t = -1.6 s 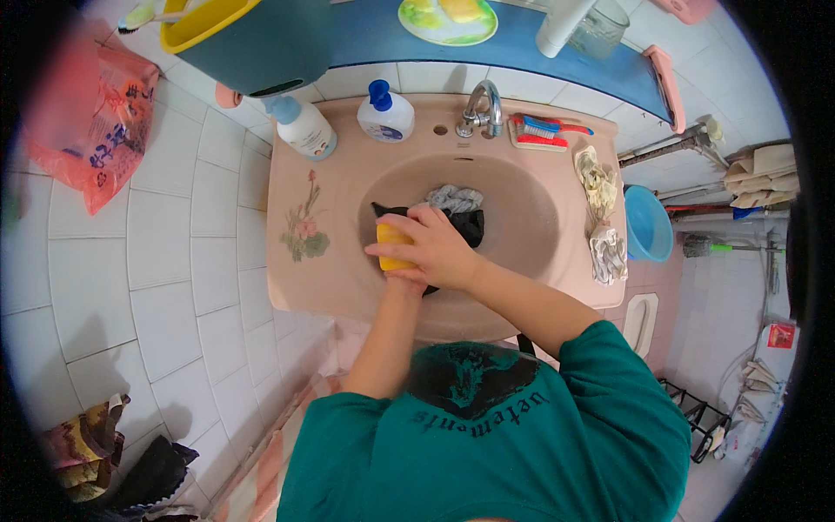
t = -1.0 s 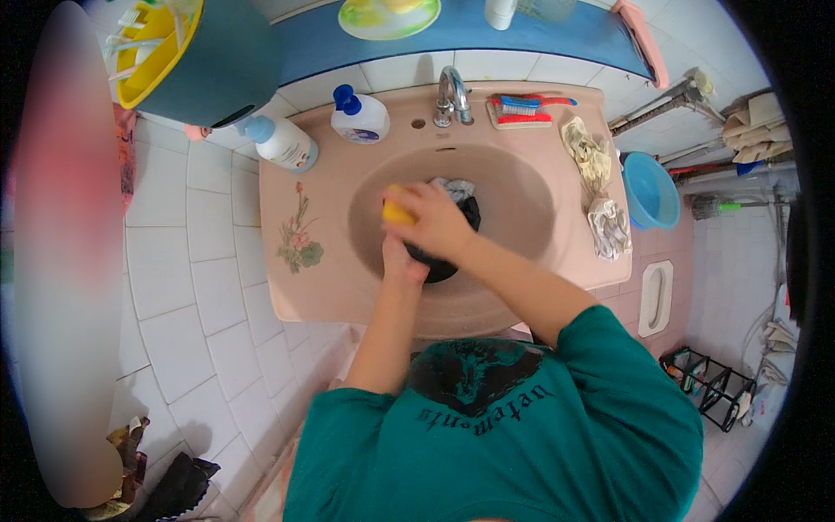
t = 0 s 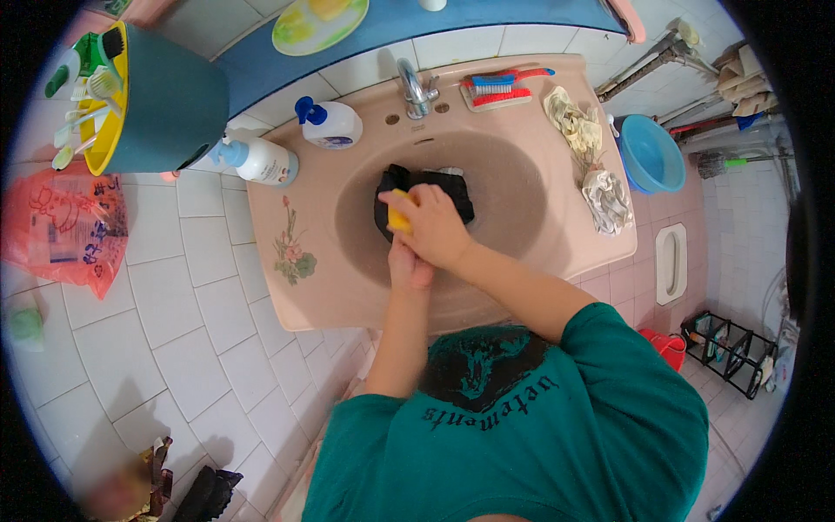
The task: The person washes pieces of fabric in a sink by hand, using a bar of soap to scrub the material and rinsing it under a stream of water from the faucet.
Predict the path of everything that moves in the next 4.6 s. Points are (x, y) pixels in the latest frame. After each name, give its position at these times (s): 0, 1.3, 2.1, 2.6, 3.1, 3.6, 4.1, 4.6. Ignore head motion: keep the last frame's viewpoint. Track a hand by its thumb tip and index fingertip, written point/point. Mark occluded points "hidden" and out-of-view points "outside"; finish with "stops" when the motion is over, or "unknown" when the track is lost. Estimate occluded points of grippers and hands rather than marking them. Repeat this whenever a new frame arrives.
large yellow soap bar: (399, 213) (429, 223) (291, 47) (290, 21) (290, 21) (290, 21) (290, 21) (366, 206)
black fabric garment: (424, 193) (405, 226) (406, 226) (416, 223) (404, 213) (438, 214) (430, 229) (444, 236)
left hand: (390, 222)/(407, 203) (373, 212)/(398, 201) (384, 210)/(395, 196) (385, 214)/(405, 195) (381, 207)/(426, 204) (422, 212)/(437, 216) (432, 223)/(443, 220) (445, 228)/(454, 227)
right hand: (396, 231)/(384, 199) (413, 235)/(414, 207) (319, 48)/(246, 22) (393, 141)/(377, 97) (414, 243)/(429, 232) (420, 251)/(433, 252) (435, 223)/(449, 224) (405, 213)/(400, 189)

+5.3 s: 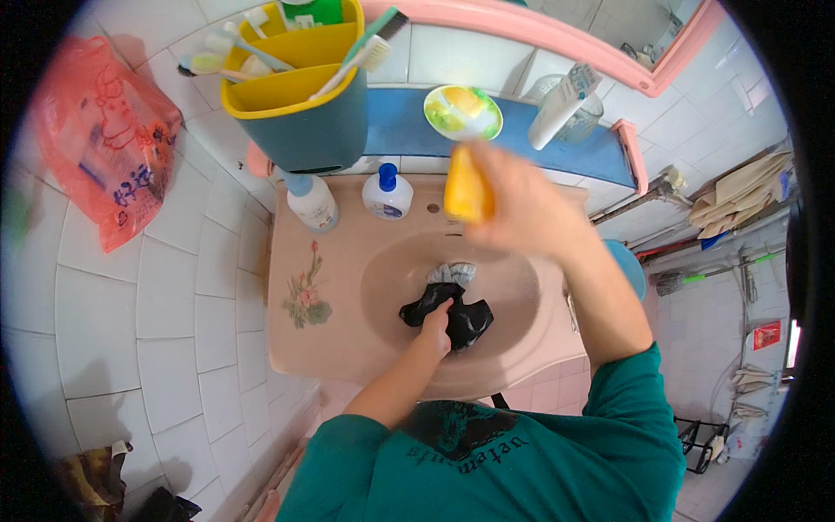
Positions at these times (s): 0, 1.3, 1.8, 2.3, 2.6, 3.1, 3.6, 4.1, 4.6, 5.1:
large yellow soap bar: (467, 187) (427, 114) (447, 111) (436, 134) (426, 118) (412, 98) (406, 95) (418, 93) (472, 141) (422, 124)
left hand: (451, 299)/(457, 304) (447, 298)/(454, 301) (449, 295)/(457, 297) (445, 297)/(459, 295) (442, 293)/(454, 293) (443, 294)/(452, 296) (441, 301)/(451, 301) (444, 298)/(454, 298) (440, 295)/(448, 298) (445, 281)/(455, 281)
right hand: (478, 221)/(465, 150) (413, 144)/(431, 95) (440, 126)/(465, 68) (450, 159)/(447, 107) (433, 146)/(420, 99) (420, 124)/(417, 88) (434, 115)/(424, 82) (443, 112)/(442, 85) (488, 173)/(504, 136) (430, 155)/(427, 137)

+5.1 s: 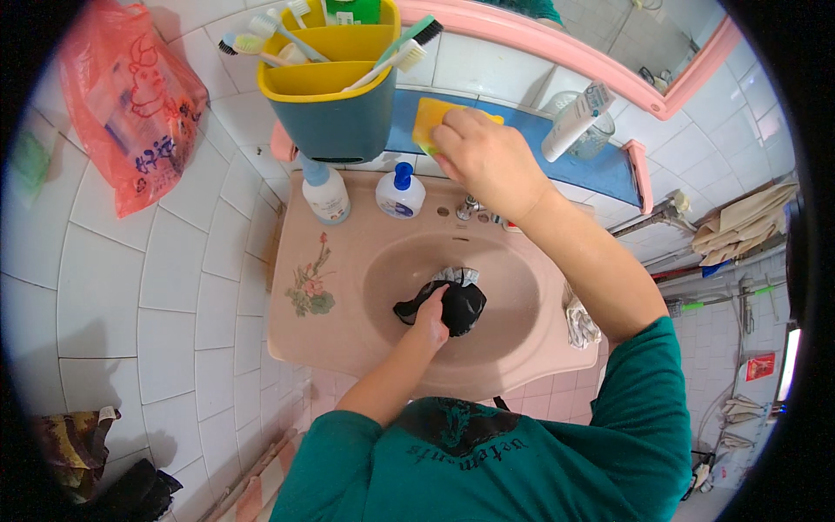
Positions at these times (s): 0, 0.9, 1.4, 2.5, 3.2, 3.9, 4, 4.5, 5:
large yellow soap bar: (442, 125) (433, 140) (464, 143) (488, 299) (369, 227) stops
black fabric garment: (450, 305) (449, 310) (452, 310) (431, 310) (425, 322) (437, 310) stops
small pale yellow soap piece: hidden hidden hidden (463, 118) (463, 118) (457, 120) (454, 120) (457, 143) hidden
left hand: (446, 284)/(456, 284) (443, 294)/(456, 291) (447, 291)/(456, 290) (429, 312)/(434, 302) (442, 319)/(446, 314) (444, 314)/(447, 311) (445, 313)/(449, 311) (443, 312)/(446, 308) (430, 302)/(441, 298)
right hand: (447, 156)/(446, 139) (448, 171)/(446, 118) (466, 159)/(466, 107) (472, 314)/(476, 305) (372, 251)/(370, 222) (436, 158)/(450, 110) (435, 160)/(448, 110) (443, 160)/(445, 129) (475, 185)/(466, 182)

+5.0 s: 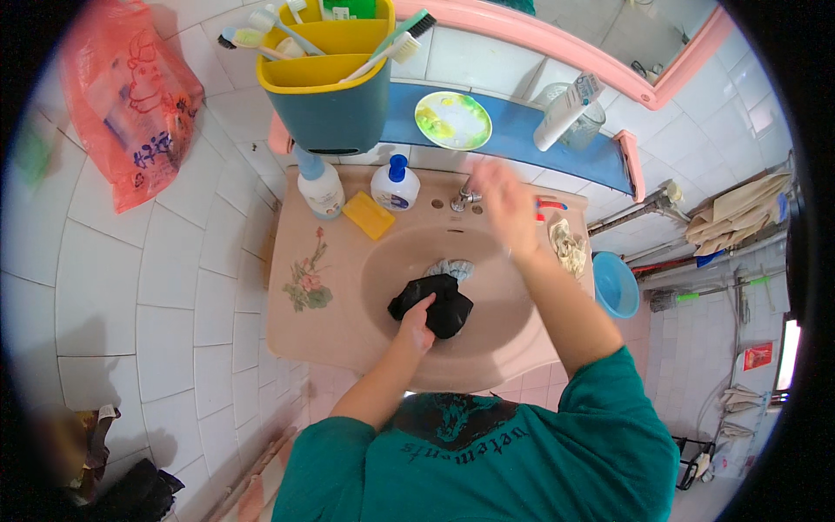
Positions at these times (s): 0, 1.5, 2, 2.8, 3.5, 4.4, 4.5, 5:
large yellow soap bar: (369, 215) (369, 215) (363, 210) (437, 224) (466, 115) stops
black fabric garment: (436, 303) (444, 305) (434, 322) (435, 315) (440, 317) (446, 300) (447, 300) (439, 294)
small pale yellow soap piece: hidden hidden hidden hidden (521, 85) (459, 96) stops
right hand: (478, 177)/(468, 173) (444, 265)/(442, 266) (365, 230)/(382, 205) (440, 252)/(457, 212) (480, 93)/(502, 74) (453, 290)/(466, 287) (454, 289)/(468, 285) (449, 285)/(453, 290)

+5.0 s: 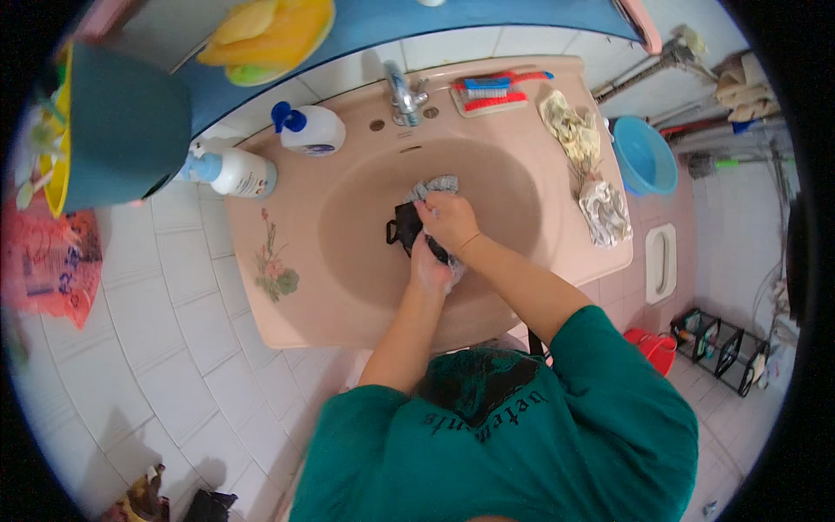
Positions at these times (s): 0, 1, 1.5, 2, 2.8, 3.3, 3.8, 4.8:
left hand: (421, 221)/(438, 214) (411, 228)/(422, 218) (400, 215)/(420, 216) (405, 222)/(422, 216) (402, 240)/(393, 239) (409, 221)/(429, 222) (402, 228)/(425, 229) (403, 216)/(419, 227)
right hand: (416, 218)/(425, 221) (408, 228)/(420, 228) (388, 277)/(393, 273) (399, 240)/(408, 244) (398, 207)/(408, 192) (407, 232)/(415, 232) (396, 262)/(407, 259) (395, 264)/(404, 265)

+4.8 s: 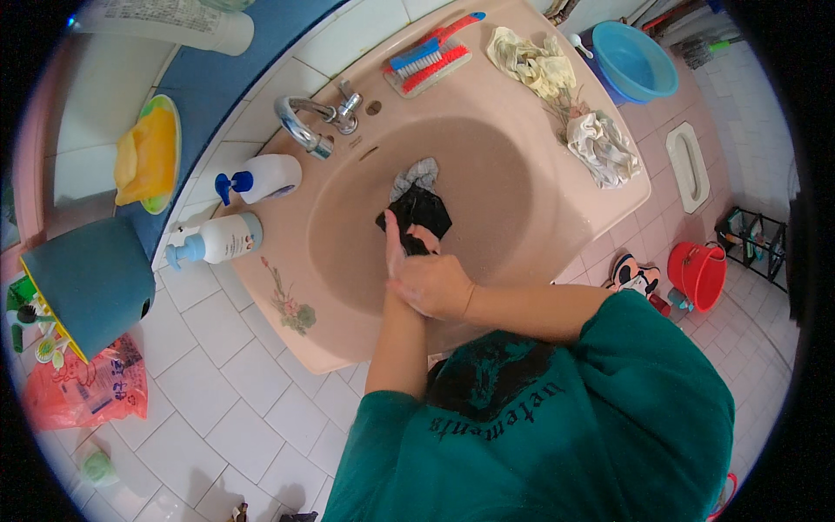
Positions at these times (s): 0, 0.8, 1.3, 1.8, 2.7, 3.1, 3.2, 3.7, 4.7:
black fabric garment: (416, 217) (404, 215) (409, 217) (414, 231) (412, 234) (405, 218) (406, 220) (412, 237) (412, 221)
left hand: (395, 215)/(413, 223) (378, 216)/(398, 199) (386, 213)/(402, 223) (397, 220)/(421, 210) (412, 229)/(404, 221) (405, 232)/(396, 223) (402, 230)/(395, 214) (381, 234)/(390, 234) (408, 230)/(417, 223)
right hand: (400, 266)/(411, 263) (402, 244)/(421, 224) (407, 277)/(411, 265) (407, 223)/(420, 217) (396, 201)/(414, 182) (406, 195)/(401, 204) (417, 194)/(418, 197) (398, 227)/(407, 205) (399, 254)/(411, 255)

